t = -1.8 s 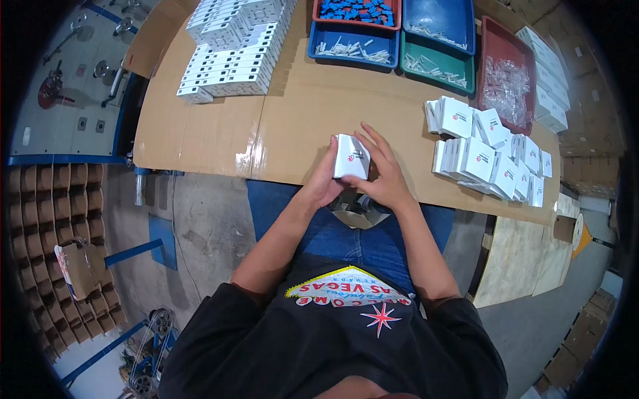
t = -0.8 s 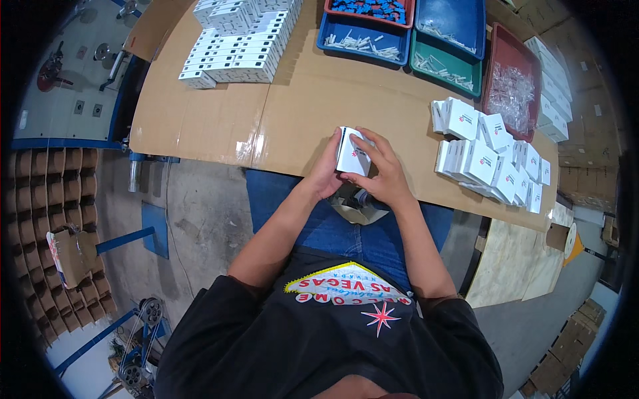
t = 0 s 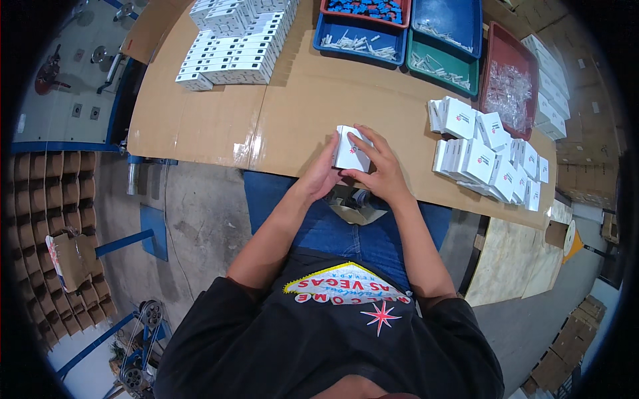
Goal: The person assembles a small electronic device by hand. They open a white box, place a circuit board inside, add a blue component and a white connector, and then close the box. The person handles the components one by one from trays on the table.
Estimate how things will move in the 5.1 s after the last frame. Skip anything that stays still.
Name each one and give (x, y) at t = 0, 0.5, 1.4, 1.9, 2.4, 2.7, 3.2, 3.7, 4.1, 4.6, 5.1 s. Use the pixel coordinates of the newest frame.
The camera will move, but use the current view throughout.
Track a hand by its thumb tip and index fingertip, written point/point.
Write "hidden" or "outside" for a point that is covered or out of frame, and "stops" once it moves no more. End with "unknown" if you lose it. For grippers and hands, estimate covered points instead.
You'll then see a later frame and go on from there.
small white square plastic box with logo: (351, 150) (352, 139) (347, 136) (352, 142) (354, 145) (356, 146) (359, 148) (359, 147) (360, 146) (360, 147) (352, 143)
left hand: (337, 135)/(355, 137) (347, 142)/(353, 133) (338, 140)/(345, 132) (341, 148)/(345, 135) (342, 150)/(348, 139) (344, 153)/(348, 141) (347, 157)/(353, 141) (346, 157)/(351, 142) (349, 154)/(350, 137) (349, 151)/(350, 140) (335, 134)/(341, 131)
right hand: (346, 175)/(350, 136) (352, 157)/(373, 124) (354, 155)/(358, 157) (362, 148)/(366, 135) (363, 152)/(362, 138) (364, 154)/(362, 137) (364, 156)/(365, 136) (365, 154)/(365, 140) (366, 152)/(366, 139) (366, 155)/(366, 144) (360, 149)/(383, 124)

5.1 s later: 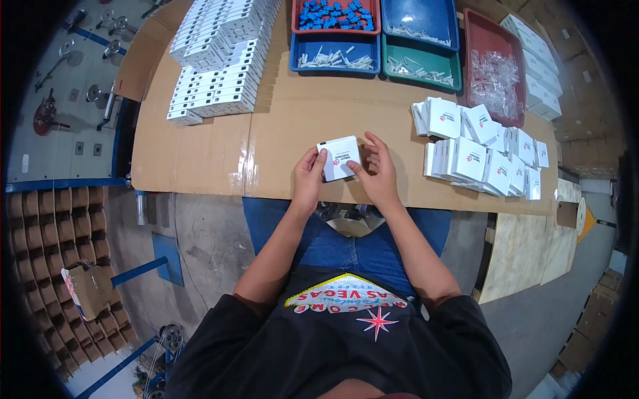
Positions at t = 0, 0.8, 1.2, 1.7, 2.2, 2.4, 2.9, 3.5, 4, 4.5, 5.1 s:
small white square plastic box with logo: (339, 159) (374, 149) (316, 83) (260, 38) (250, 39) (247, 38) (245, 40) hidden hidden hidden hidden
small white square plastic box with logo: (444, 118) (444, 118) (444, 118) (444, 118) (444, 118) (444, 118) (444, 118) (444, 118) (434, 116) (410, 113) (346, 154)
left hand: (322, 152)/(329, 148) (359, 215)/(363, 220) (364, 239)/(367, 238) (373, 248)/(373, 249) (368, 251)/(367, 255) (366, 249)/(364, 253) (365, 232)/(360, 235) (353, 231)/(346, 227) (360, 223)/(358, 213) (351, 189)/(361, 174) (354, 178)/(343, 121)
right hand: (348, 164)/(368, 136) (377, 150)/(383, 142) (329, 89)/(333, 78) (270, 44)/(275, 37) (261, 46)/(270, 40) (261, 43)/(271, 36) (265, 49)/(271, 44) (399, 168)/(399, 163) (430, 137)/(433, 96) (407, 145)/(411, 88) (360, 199)/(370, 127)

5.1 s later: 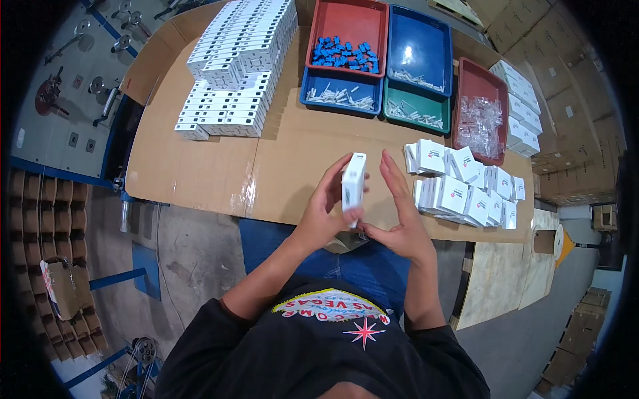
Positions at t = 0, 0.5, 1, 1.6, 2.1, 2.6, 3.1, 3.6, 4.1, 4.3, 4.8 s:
small white square plastic box with logo: (353, 187) (350, 192) (350, 193) (353, 192) (351, 193) (346, 195) (346, 196) (333, 187) (333, 192) (333, 194) (323, 186)
left hand: (360, 207)/(350, 157) (329, 173)/(359, 182) (333, 177)/(361, 183) (344, 187)/(357, 182) (347, 193)/(356, 184) (339, 196)/(358, 197) (354, 211)/(331, 167) (344, 218)/(312, 159) (352, 222)/(328, 166) (350, 225)/(324, 169) (312, 177)/(317, 155)
right hand: (362, 226)/(377, 165) (344, 222)/(353, 173) (337, 218)/(342, 173) (346, 215)/(350, 171) (353, 215)/(348, 182) (352, 214)/(345, 186) (373, 206)/(362, 161) (342, 203)/(340, 167) (348, 200)/(336, 176) (351, 201)/(334, 179) (350, 194)/(346, 179)

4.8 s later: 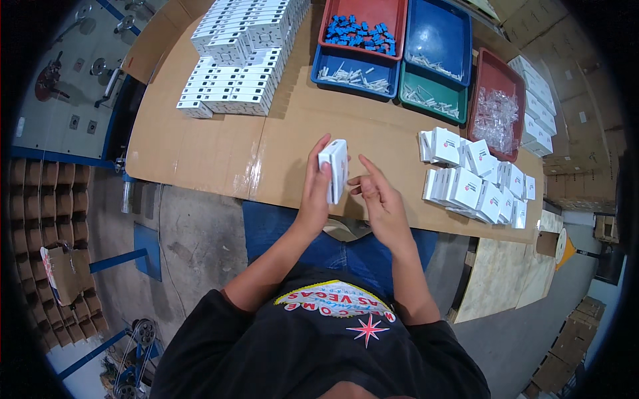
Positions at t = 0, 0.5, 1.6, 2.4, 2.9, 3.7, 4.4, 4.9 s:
small white square plastic box with logo: (334, 171) (342, 174) (345, 172) (349, 188) (349, 182) (357, 183) (354, 185) (350, 186)
left hand: (323, 160)/(328, 137) (319, 153)/(355, 157) (318, 155)/(347, 158) (322, 160)/(358, 175) (323, 160)/(362, 176) (346, 172)/(369, 174) (344, 176)/(367, 178) (344, 172)/(357, 171)
right hand: (363, 181)/(358, 165) (379, 174)/(373, 182) (345, 205)/(356, 166) (342, 216)/(348, 168) (346, 212)/(356, 166) (353, 197)/(354, 168) (356, 194)/(353, 172) (349, 201)/(354, 161)

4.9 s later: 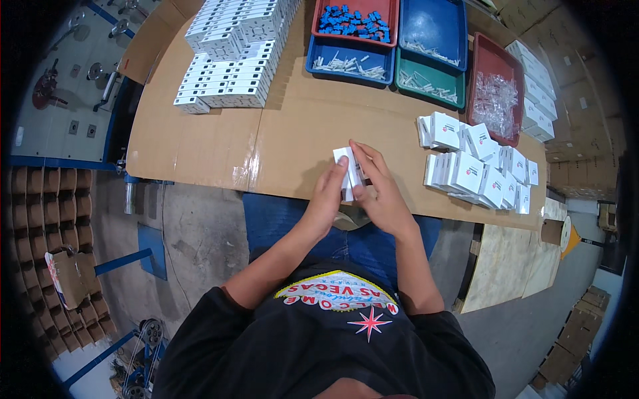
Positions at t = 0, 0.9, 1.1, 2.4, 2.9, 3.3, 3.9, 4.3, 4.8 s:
small white square plastic box with logo: (348, 173) (360, 177) (359, 178) (357, 172) (352, 176) (356, 173) (336, 164) (346, 171) (356, 173)
left hand: (342, 159)/(355, 158) (349, 171)/(366, 170) (346, 171)/(366, 174) (347, 166)/(370, 166) (345, 169)/(368, 167) (339, 165)/(366, 163) (316, 157)/(351, 152) (344, 200)/(338, 141) (368, 207)/(345, 138)
right hand: (347, 187)/(351, 147) (362, 206)/(353, 162) (363, 204)/(353, 161) (353, 196)/(356, 150) (357, 188)/(352, 157) (373, 186)/(361, 149) (369, 162)/(365, 148) (374, 161)/(359, 149) (358, 174)/(356, 141)

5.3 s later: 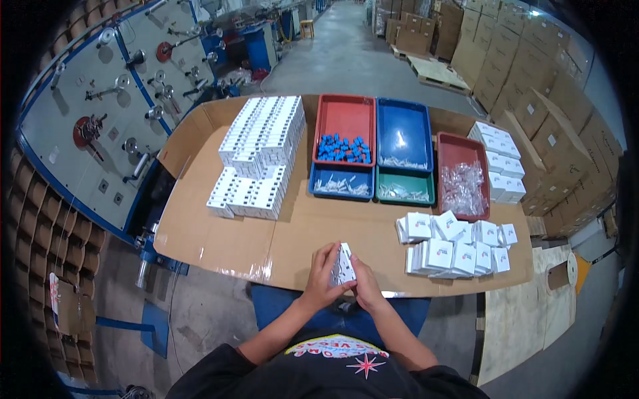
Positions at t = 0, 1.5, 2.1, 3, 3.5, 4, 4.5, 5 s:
small white square plastic box with logo: (343, 265) (343, 268) (342, 272) (329, 262) (337, 275) stops
left hand: (356, 283)/(336, 244) (352, 284)/(340, 250) (352, 292)/(341, 254) (325, 260)/(328, 243) (322, 260)/(344, 264) (329, 266)/(349, 267) stops
right hand: (352, 256)/(336, 256) (350, 258)/(338, 257) (350, 261)/(337, 263) (341, 265)/(344, 250) (330, 288)/(334, 262) (341, 285)/(340, 262) stops

